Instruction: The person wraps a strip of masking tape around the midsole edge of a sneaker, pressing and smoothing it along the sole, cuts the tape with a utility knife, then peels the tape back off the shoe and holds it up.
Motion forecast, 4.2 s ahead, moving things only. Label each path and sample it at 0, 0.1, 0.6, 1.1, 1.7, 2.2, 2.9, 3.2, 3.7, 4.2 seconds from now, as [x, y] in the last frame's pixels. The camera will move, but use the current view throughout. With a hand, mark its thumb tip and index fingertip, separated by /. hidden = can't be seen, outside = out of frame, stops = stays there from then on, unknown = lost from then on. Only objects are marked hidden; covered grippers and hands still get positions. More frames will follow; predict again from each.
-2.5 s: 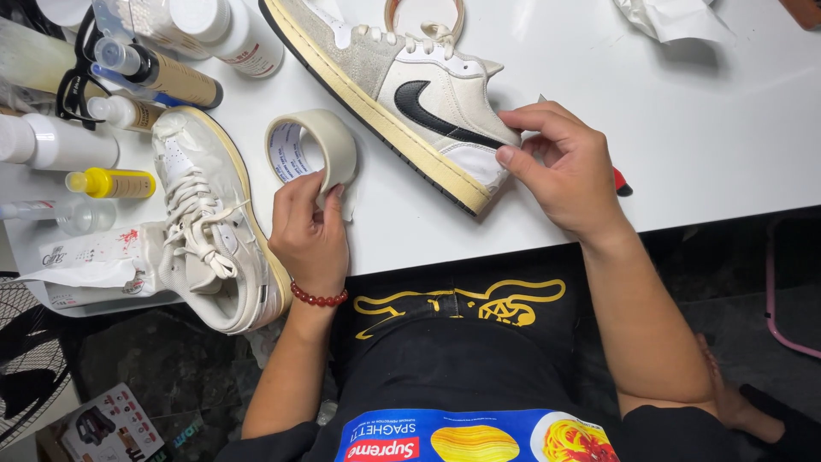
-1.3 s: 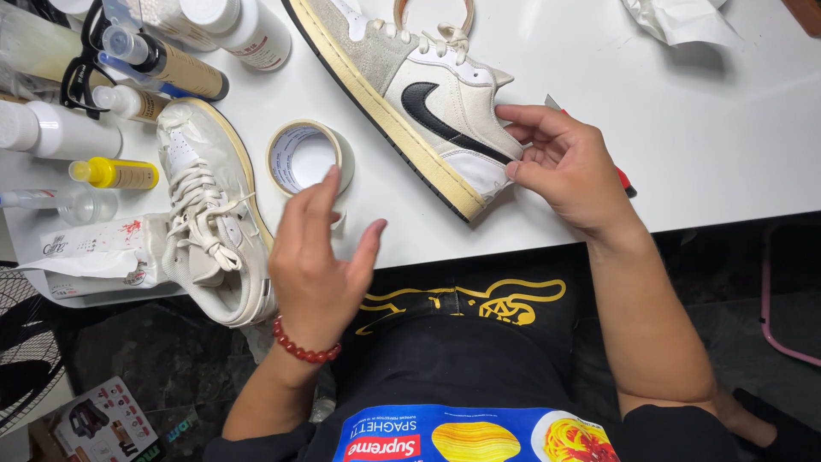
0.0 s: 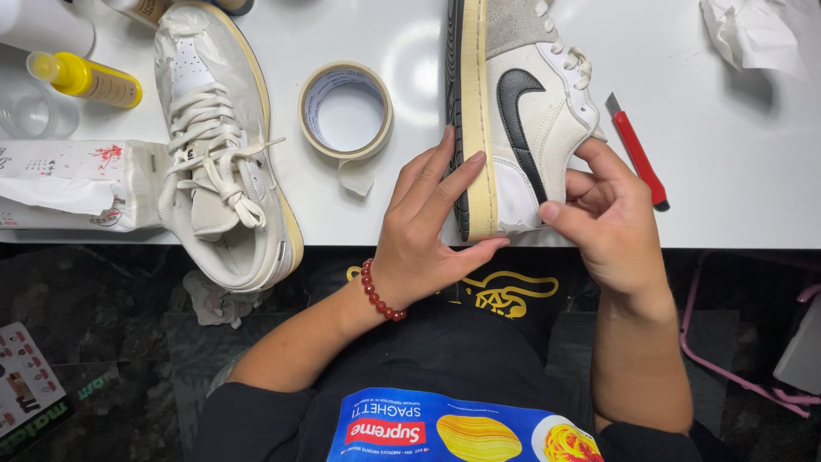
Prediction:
white sneaker with black swoosh: [516, 103] [514, 100] [499, 110] [483, 127] [474, 132] [470, 137] [472, 146] [478, 147] [483, 143] [489, 135]
left hand: [503, 243]/[480, 154] [503, 245]/[478, 157] [510, 253]/[477, 175] [505, 269]/[483, 198] [491, 267]/[472, 202] [461, 267]/[446, 211] [451, 258]/[434, 219] [428, 271]/[441, 219] [437, 260]/[451, 212] [466, 238]/[468, 192]
right hand: [538, 209]/[553, 132] [556, 208]/[553, 131] [566, 237]/[611, 148] [516, 264]/[521, 253] [498, 259]/[507, 249] [482, 272]/[488, 251] [498, 313]/[546, 214] [479, 296]/[541, 205] [494, 244]/[553, 183] [494, 269]/[580, 137]

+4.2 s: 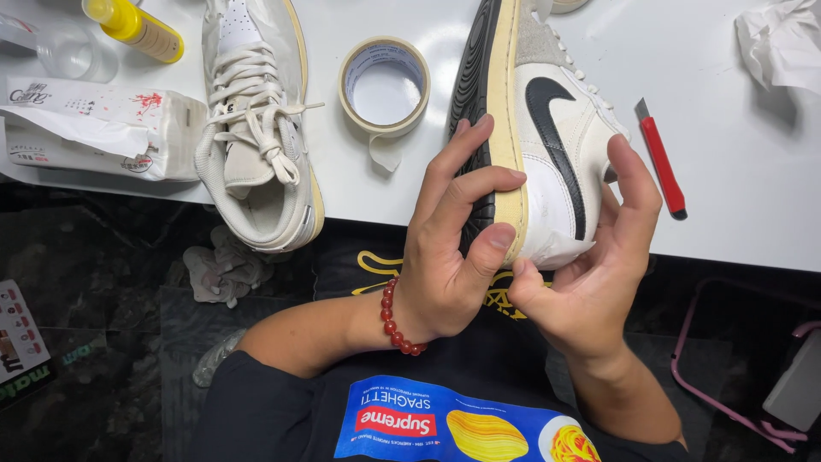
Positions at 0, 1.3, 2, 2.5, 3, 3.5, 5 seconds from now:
white sneaker with black swoosh: [536, 128] [584, 154] [593, 162] [607, 141] [596, 139] [535, 177] [521, 172]
left hand: [505, 225]/[508, 182] [557, 278]/[562, 142] [555, 297]/[560, 97] [553, 273]/[539, 41] [518, 262]/[518, 35] [505, 328]/[479, 257] [501, 272]/[449, 137]
right hand: [520, 263]/[623, 141] [596, 244]/[684, 72] [570, 265]/[810, 78] [539, 231]/[788, 97] [545, 222]/outside [527, 312]/[646, 211] [514, 249]/[590, 171]

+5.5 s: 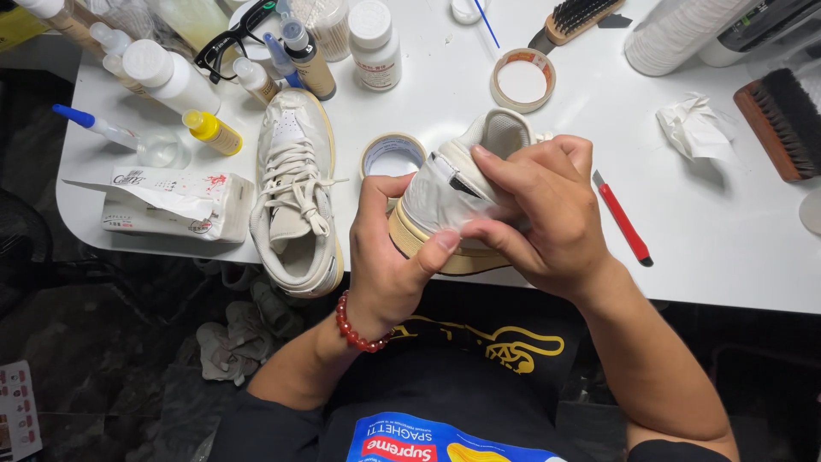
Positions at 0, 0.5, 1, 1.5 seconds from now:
white sneaker with black swoosh: [472, 199] [479, 229] [489, 253] [506, 259]
left hand: [450, 233]/[417, 180] [394, 227]/[399, 200] [442, 272]/[421, 197] [427, 309]/[405, 228]
right hand: [462, 232]/[484, 150] [531, 252]/[551, 170] [554, 257]/[561, 201] [602, 304]/[643, 243]

